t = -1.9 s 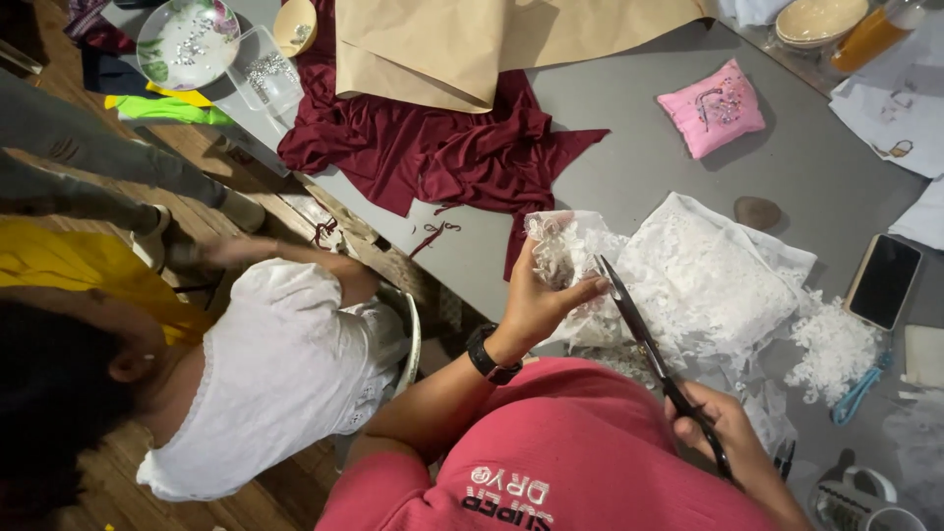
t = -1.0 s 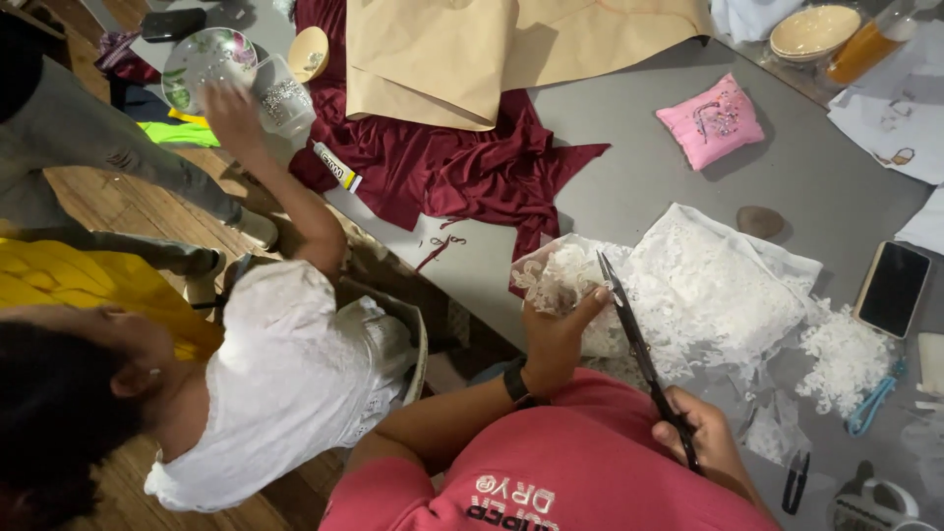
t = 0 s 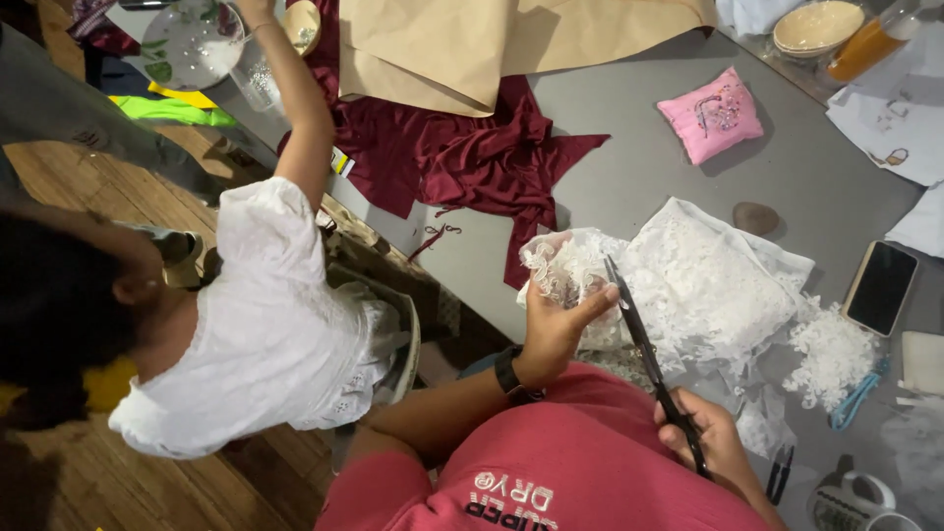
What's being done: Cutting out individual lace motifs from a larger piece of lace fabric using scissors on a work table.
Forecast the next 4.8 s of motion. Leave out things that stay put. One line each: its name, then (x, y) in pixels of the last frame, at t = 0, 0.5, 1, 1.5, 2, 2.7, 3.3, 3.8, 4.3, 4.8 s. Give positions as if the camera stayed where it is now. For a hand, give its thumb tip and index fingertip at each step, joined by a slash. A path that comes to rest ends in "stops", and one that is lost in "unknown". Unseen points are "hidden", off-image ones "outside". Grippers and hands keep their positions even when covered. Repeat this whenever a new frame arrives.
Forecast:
black tailor's scissors: (651, 361) (654, 365) (683, 380) (699, 378) (682, 352) (671, 368) (666, 370) (666, 376) (665, 376) (665, 366)
small white lace piece: (572, 271) (576, 273) (594, 262) (605, 268) (597, 257) (594, 264) (589, 266) (591, 269) (594, 268) (601, 262)
left hand: (612, 296)/(577, 252) (619, 302)/(586, 245) (625, 315)/(608, 233) (628, 316)/(622, 228) (557, 261)/(545, 215) (616, 295)/(605, 226) (611, 305)/(610, 227) (615, 306)/(611, 230) (615, 309)/(616, 230) (629, 301)/(615, 225)
right hand: (662, 427)/(656, 427) (662, 429)/(663, 437) (694, 443)/(702, 441) (714, 438)/(735, 442) (696, 408)/(697, 425) (691, 432)/(686, 437) (687, 439)/(685, 444) (689, 447)/(681, 447) (685, 446)/(683, 449) (681, 439)/(673, 439)

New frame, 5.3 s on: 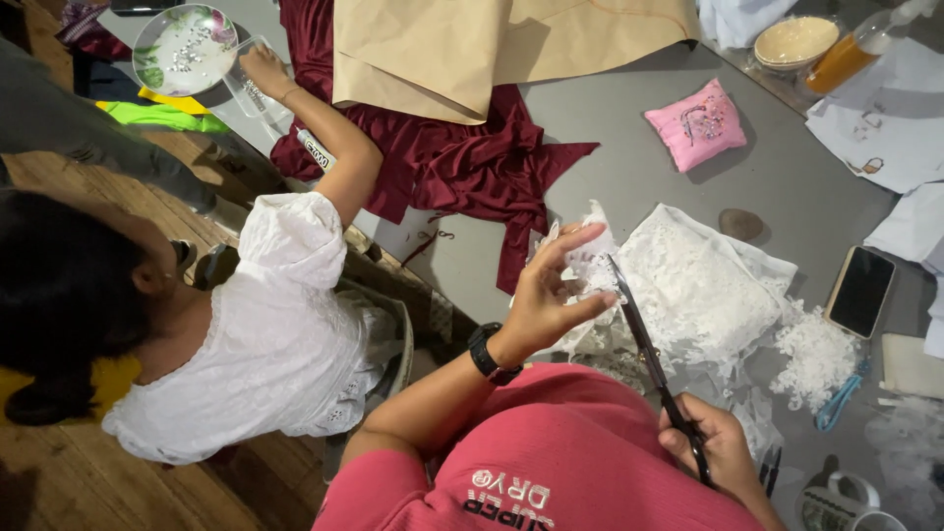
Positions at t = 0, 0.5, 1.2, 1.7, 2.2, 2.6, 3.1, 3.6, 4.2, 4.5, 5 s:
black tailor's scissors: (655, 364) (656, 373) (680, 372) (668, 378) (649, 384) (649, 382) (668, 396) (668, 385) (668, 390) (674, 372) (650, 375)
small white lace piece: (587, 265) (565, 287) (574, 299) (579, 294) (578, 285) (582, 284) (585, 285) (585, 285) (589, 285) (574, 304) (556, 312)
left hand: (613, 297)/(599, 231) (531, 234)/(575, 269) (590, 274)/(604, 289) (611, 324)/(601, 277) (603, 302)/(591, 249) (602, 303)/(587, 244) (600, 309)/(591, 238) (596, 316)/(583, 232) (600, 319)/(592, 235) (547, 260)/(571, 276) (569, 310)/(579, 319)
right hand: (660, 428)/(664, 437) (658, 447)/(699, 430) (691, 448)/(724, 416) (660, 447)/(696, 438) (663, 449)/(655, 439) (665, 449)/(658, 447) (672, 453)/(691, 451) (676, 452)/(723, 447) (680, 448)/(698, 449) (684, 446)/(727, 416) (680, 423)/(719, 398)

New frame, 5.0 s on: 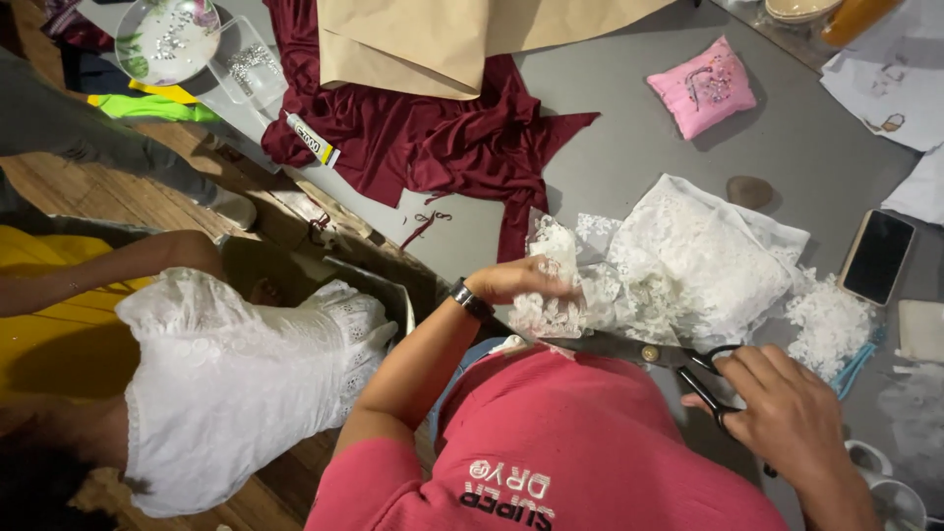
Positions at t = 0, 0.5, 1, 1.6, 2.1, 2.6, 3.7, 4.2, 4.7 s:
black tailor's scissors: (652, 354) (675, 342) (674, 334) (669, 339) (666, 340) (670, 347) (669, 351) (661, 347) (657, 350)
small white lace piece: (555, 292) (560, 277) (553, 270) (561, 270) (573, 269) (571, 275) (570, 269) stops
left hand: (567, 291)/(579, 299) (587, 289)/(583, 295) (571, 282)/(578, 280) (594, 292)/(586, 247) (598, 298)/(584, 225) (600, 297)/(581, 227) (597, 303)/(560, 213) (598, 296)/(563, 211) (594, 299)/(576, 214)
right hand: (683, 402)/(722, 376) (692, 411)/(733, 367) (692, 408)/(725, 372) (672, 408)/(706, 377) (670, 412)/(708, 380) (677, 417)/(717, 413) (679, 415)/(724, 414) (662, 416)/(705, 404) (655, 423)/(705, 402)

